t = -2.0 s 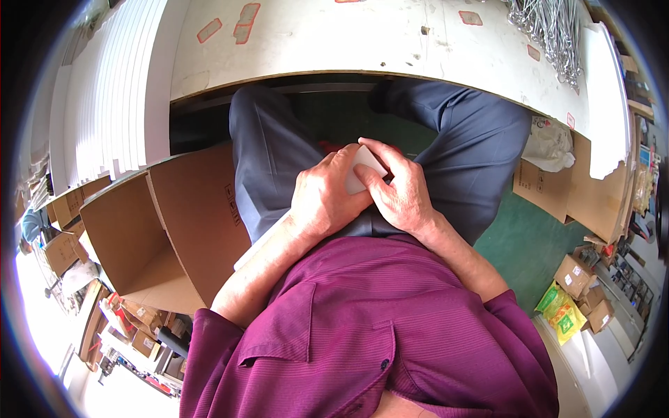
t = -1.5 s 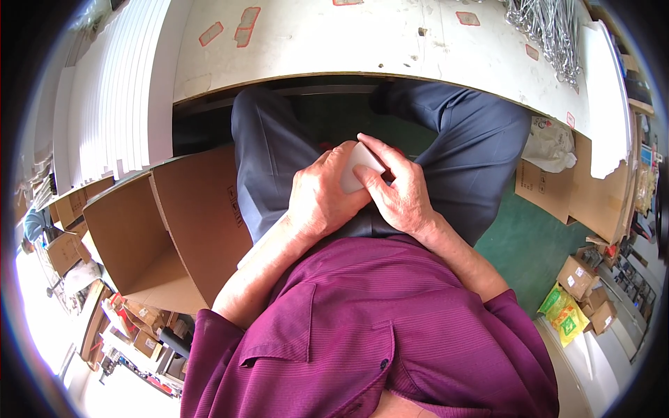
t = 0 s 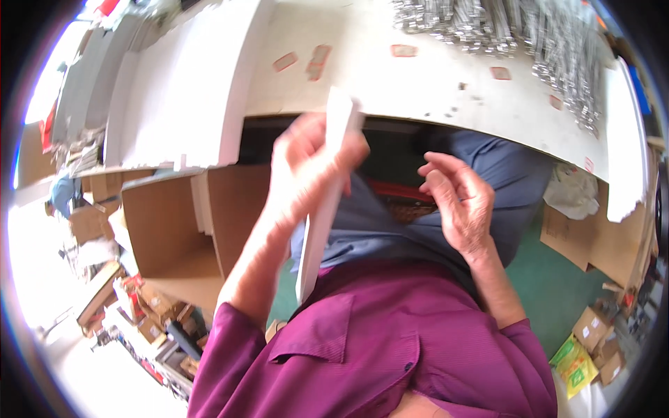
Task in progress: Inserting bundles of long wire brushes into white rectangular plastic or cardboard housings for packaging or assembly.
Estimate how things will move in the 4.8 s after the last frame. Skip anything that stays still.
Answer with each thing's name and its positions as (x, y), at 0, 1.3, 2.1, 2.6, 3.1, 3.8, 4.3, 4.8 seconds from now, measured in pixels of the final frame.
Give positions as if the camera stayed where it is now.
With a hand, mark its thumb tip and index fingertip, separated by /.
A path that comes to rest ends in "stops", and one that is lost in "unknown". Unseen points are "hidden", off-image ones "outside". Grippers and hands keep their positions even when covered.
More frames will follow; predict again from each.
long white cardboard box: (326, 199) (305, 66) (311, 56) stops
bunch of black-bristled wire brushes: hidden hidden outside outside outside outside (436, 50) (557, 87)
left hand: (353, 144)/(345, 123) outside (377, 13)/(382, 9) (387, 13)/(380, 14) outside/(373, 3) (292, 8)/(297, 18) (430, 199)/(428, 195) (466, 198)/(489, 165)
right hand: (427, 174)/(426, 157) (463, 110)/(463, 104) (458, 111)/(460, 107) (457, 111)/(459, 108) (391, 22)/outside (374, 40)/(363, 35) (424, 40)/(377, 52) (543, 82)/(520, 73)

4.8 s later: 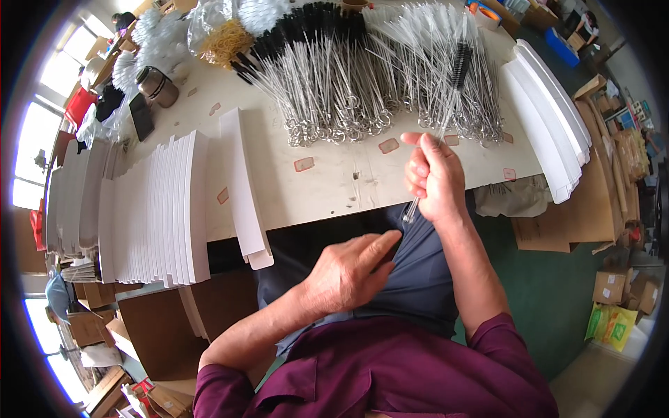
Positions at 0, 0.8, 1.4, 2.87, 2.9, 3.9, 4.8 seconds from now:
bunch of black-bristled wire brushes: (442, 131) (460, 131) (462, 129) (439, 82) (440, 83) (351, 191) (326, 212)
bunch of white-bristled wire brushes: hidden hidden (396, 72) (400, 97) (393, 100) (335, 209) (319, 233)
left hand: (387, 263)/(394, 231) (383, 104)/(376, 100) (401, 109)/(398, 107) (342, 121)/(346, 134) (320, 115)/(326, 130) (243, 142)/(260, 151) (272, 200)/(272, 186)
right hand: (427, 134)/(406, 137) (447, 138)/(424, 145) (445, 139)/(423, 144) (425, 75)/(414, 82) (426, 75)/(415, 82) (362, 222)/(347, 240) (339, 242)/(336, 257)

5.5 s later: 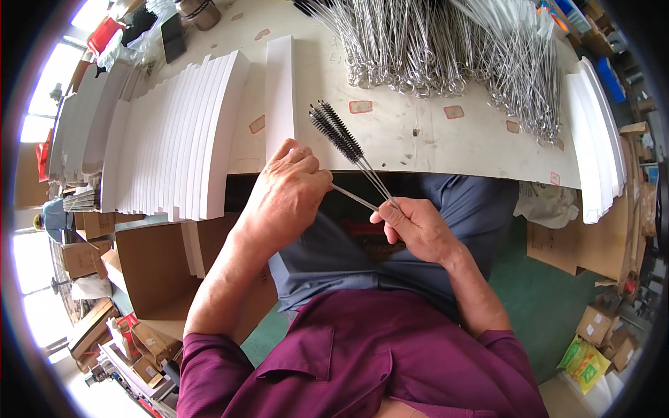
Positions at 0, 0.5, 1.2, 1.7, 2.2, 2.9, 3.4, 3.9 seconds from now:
long white cardboard box: (280, 110) (281, 109) (269, 117) stops
bunch of black-bristled wire brushes: (372, 178) (405, 156) (473, 141) (458, 151) (442, 155) stops
bunch of white-bristled wire brushes: (361, 201) (358, 194) (388, 118) (418, 143) (430, 149) stops
left hand: (321, 190)/(323, 179) (297, 182)/(299, 176) (318, 170)/(323, 171) (376, 187)/(383, 188) (389, 195)/(397, 197) (401, 213)/(407, 220) (401, 215)/(407, 222) (401, 218)/(405, 227)
right hand: (382, 207)/(379, 223) (407, 185)/(398, 202) (455, 153)/(427, 153) (439, 153)/(407, 154) (415, 165)/(389, 161) (435, 153)/(402, 152) (434, 152)/(402, 155) (432, 155)/(401, 158)

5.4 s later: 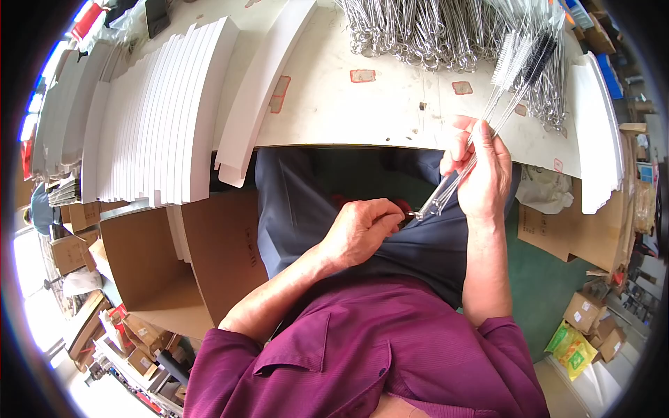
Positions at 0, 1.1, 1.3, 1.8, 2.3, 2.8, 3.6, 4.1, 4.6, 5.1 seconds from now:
bunch of black-bristled wire brushes: (493, 131) (414, 128) (402, 122) (449, 122) (446, 124) (443, 125) (438, 145) (422, 139) (415, 134) (414, 142)
bunch of white-bristled wire brushes: (483, 119) (404, 131) (390, 124) (436, 118) (434, 120) (431, 121) (431, 137) (415, 132) (401, 129) (391, 141)
left hand: (397, 218)/(400, 217) (403, 187)/(399, 184) (405, 183)/(403, 181) (408, 202)/(403, 191) (408, 206)/(402, 203) (400, 209)/(396, 205) (379, 196)/(375, 198) (374, 193)/(378, 200) (390, 192)/(393, 200) (388, 170)/(395, 180)
right hand: (487, 124)/(454, 122) (410, 158)/(398, 160) (400, 153)/(391, 152) (432, 131)/(410, 145) (435, 131)/(407, 141) (431, 135)/(403, 142) (423, 141)/(398, 151) (407, 143)/(382, 153) (406, 130)/(381, 143) (411, 120)/(387, 129)

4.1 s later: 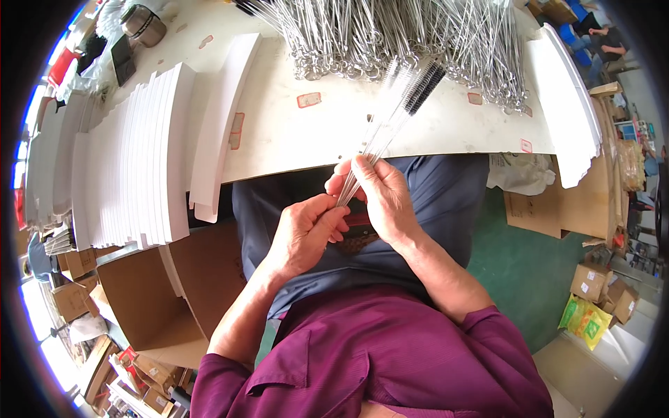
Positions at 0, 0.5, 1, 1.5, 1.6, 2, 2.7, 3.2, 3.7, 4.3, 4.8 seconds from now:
bunch of black-bristled wire brushes: (378, 149) (368, 147) (367, 155) (432, 112) (470, 104) (346, 151) (348, 198) (355, 195) (375, 191) (344, 204) (365, 176)
bunch of white-bristled wire brushes: (370, 144) (354, 144) (345, 158) (322, 156) (316, 156) (357, 200) (346, 213) (345, 208) (369, 200) (342, 212) (360, 181)
left hand: (340, 210)/(346, 215) (353, 207)/(360, 213) (346, 187)/(357, 194) (313, 188)/(325, 198) (303, 193)/(314, 202) (308, 224)/(308, 224) (318, 219)/(316, 213) (311, 209)/(310, 199) (297, 202)/(290, 190) (336, 195)/(349, 203) (230, 148)/(207, 140)
right hand: (362, 156)/(341, 170) (357, 145)/(338, 161) (359, 134)/(340, 147) (427, 106)/(400, 116) (464, 100)/(439, 107) (373, 155)/(371, 153) (362, 216)/(370, 225) (371, 220)/(369, 220) (388, 215)/(382, 231) (364, 229)/(357, 224) (383, 205)/(370, 185)

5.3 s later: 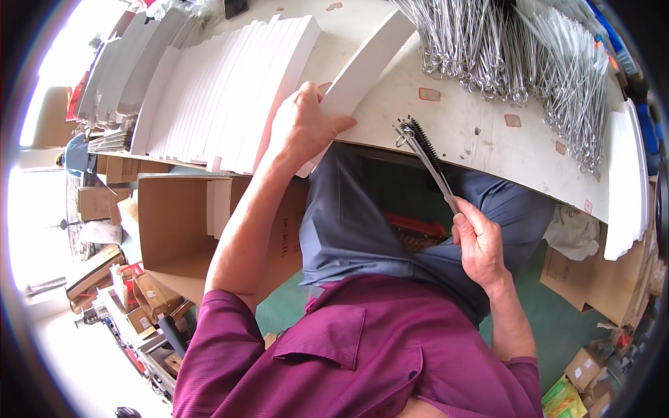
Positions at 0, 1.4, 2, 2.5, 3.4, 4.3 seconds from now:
long white cardboard box: (347, 92) (325, 93) (323, 94) (344, 110) (344, 106) (363, 119)
bunch of black-bristled wire brushes: (445, 186) (424, 213) (422, 202) (414, 190) (415, 189) (422, 193)
bunch of white-bristled wire brushes: (440, 189) (418, 216) (417, 207) (409, 194) (410, 192) (416, 197)
left hand: (350, 120)/(322, 105) (347, 90)/(362, 92) (350, 103)/(367, 109) (374, 124)/(387, 127) (373, 119)/(388, 127) (389, 134)/(402, 140)
right hand: (457, 215)/(450, 197) (446, 243)/(439, 225) (443, 229)/(439, 210) (425, 216)/(423, 198) (418, 209)/(418, 199) (416, 203)/(412, 202)

